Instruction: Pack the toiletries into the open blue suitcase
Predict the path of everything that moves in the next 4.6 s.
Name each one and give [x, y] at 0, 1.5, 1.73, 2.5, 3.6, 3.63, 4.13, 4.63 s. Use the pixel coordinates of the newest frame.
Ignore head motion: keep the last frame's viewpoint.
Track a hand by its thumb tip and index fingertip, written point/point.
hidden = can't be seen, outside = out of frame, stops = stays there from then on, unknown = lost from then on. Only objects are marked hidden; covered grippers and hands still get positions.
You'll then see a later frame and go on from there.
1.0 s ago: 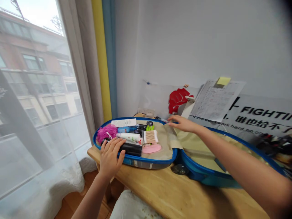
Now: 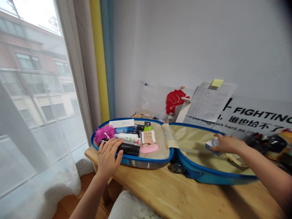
white box with blue curve and blue sides: [214, 145] [145, 135] [145, 136] [145, 136] [145, 136] [145, 136] [130, 127] [130, 126]
left hand: [121, 149]/[123, 141] [120, 149]/[123, 141] [120, 149]/[123, 139] [149, 159]/[148, 156] [117, 144]/[120, 141] [117, 143]/[120, 141] [129, 128]/[123, 125] [133, 130]/[123, 127]
right hand: [206, 140]/[211, 134] [148, 138]/[146, 123] [177, 140]/[173, 131] [211, 173]/[206, 172] [187, 171]/[179, 163] [193, 171]/[184, 163] [238, 178]/[223, 170] [240, 190]/[228, 175]

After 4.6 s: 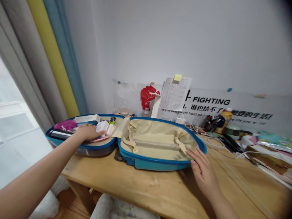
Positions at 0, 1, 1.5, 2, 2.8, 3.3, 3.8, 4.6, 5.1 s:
white box with blue curve and blue sides: [102, 127] [161, 138] [177, 150] [180, 153] [176, 153] stops
long white carton: [87, 119] [87, 119] [87, 119] [87, 119] [87, 119] [92, 116] [93, 114] [154, 127] [156, 142]
left hand: [106, 130]/[97, 129] [157, 145]/[157, 132] [172, 160]/[171, 145] [175, 161]/[174, 147] [107, 115]/[110, 109] [90, 121]/[95, 114] [90, 120]/[94, 113] [154, 130]/[160, 116] [156, 147]/[162, 134]

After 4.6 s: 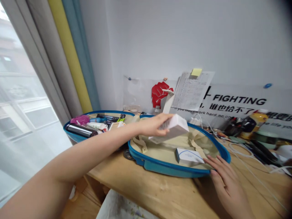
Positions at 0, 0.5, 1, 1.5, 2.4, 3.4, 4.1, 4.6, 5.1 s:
long white carton: [170, 129] [168, 145] [166, 150] [164, 150] [162, 148] stops
black cylindrical bottle: [81, 131] [81, 131] [81, 131] [81, 131] [85, 132] [164, 136] [169, 158] [167, 158] [164, 158]
left hand: [167, 131]/[174, 116] [167, 149]/[174, 135] [167, 154]/[171, 144] [155, 156]/[161, 144] [83, 134]/[97, 127] [165, 145]/[172, 129] [169, 165]/[171, 152] [161, 162]/[162, 151] [158, 158]/[156, 147]

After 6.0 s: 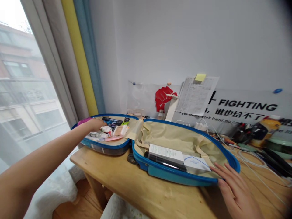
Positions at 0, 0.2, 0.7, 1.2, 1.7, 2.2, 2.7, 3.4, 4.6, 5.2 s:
white tube with green print: [104, 128] [104, 128] [120, 119] [159, 134] [158, 141] stops
small clear bottle: [94, 134] [94, 134] [94, 134] [94, 134] [94, 134] [94, 134] [94, 134] hidden [163, 134] [161, 137]
left hand: [99, 130]/[106, 127] [100, 131]/[105, 128] [118, 122]/[123, 116] [157, 139]/[161, 133] [155, 144]/[160, 139] [157, 140]/[160, 140] [135, 114]/[139, 114] unknown

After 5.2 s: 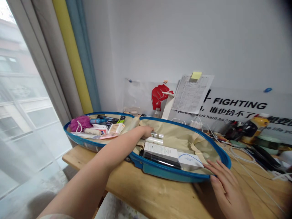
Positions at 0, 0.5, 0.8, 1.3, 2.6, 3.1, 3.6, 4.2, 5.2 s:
small blue bottle: [98, 121] [98, 121] [98, 121] [99, 121] [180, 138] [185, 147] stops
white, red and blue toothpaste tube: [101, 128] [101, 128] [101, 128] [101, 128] [101, 128] [101, 128] [101, 128] [101, 128] [98, 121]
left hand: [150, 137]/[153, 132] [148, 139]/[154, 136] [148, 119]/[152, 118] [96, 125]/[100, 116] [176, 142]/[174, 135] [181, 150]/[180, 144] [181, 142]/[180, 139] [107, 121]/[109, 121] [101, 115]/[97, 117]

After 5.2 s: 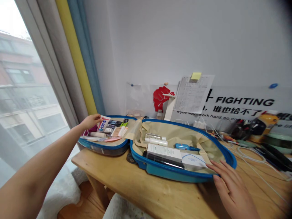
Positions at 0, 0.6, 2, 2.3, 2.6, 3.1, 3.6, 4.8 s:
pack of cotton swabs: [118, 131] [118, 131] [118, 131] [118, 131] [118, 131] [120, 131] hidden [201, 163]
white, red and blue toothpaste tube: [103, 124] [165, 116] hidden [182, 142] stops
left hand: [105, 119]/[102, 120] [167, 113]/[168, 113] unknown

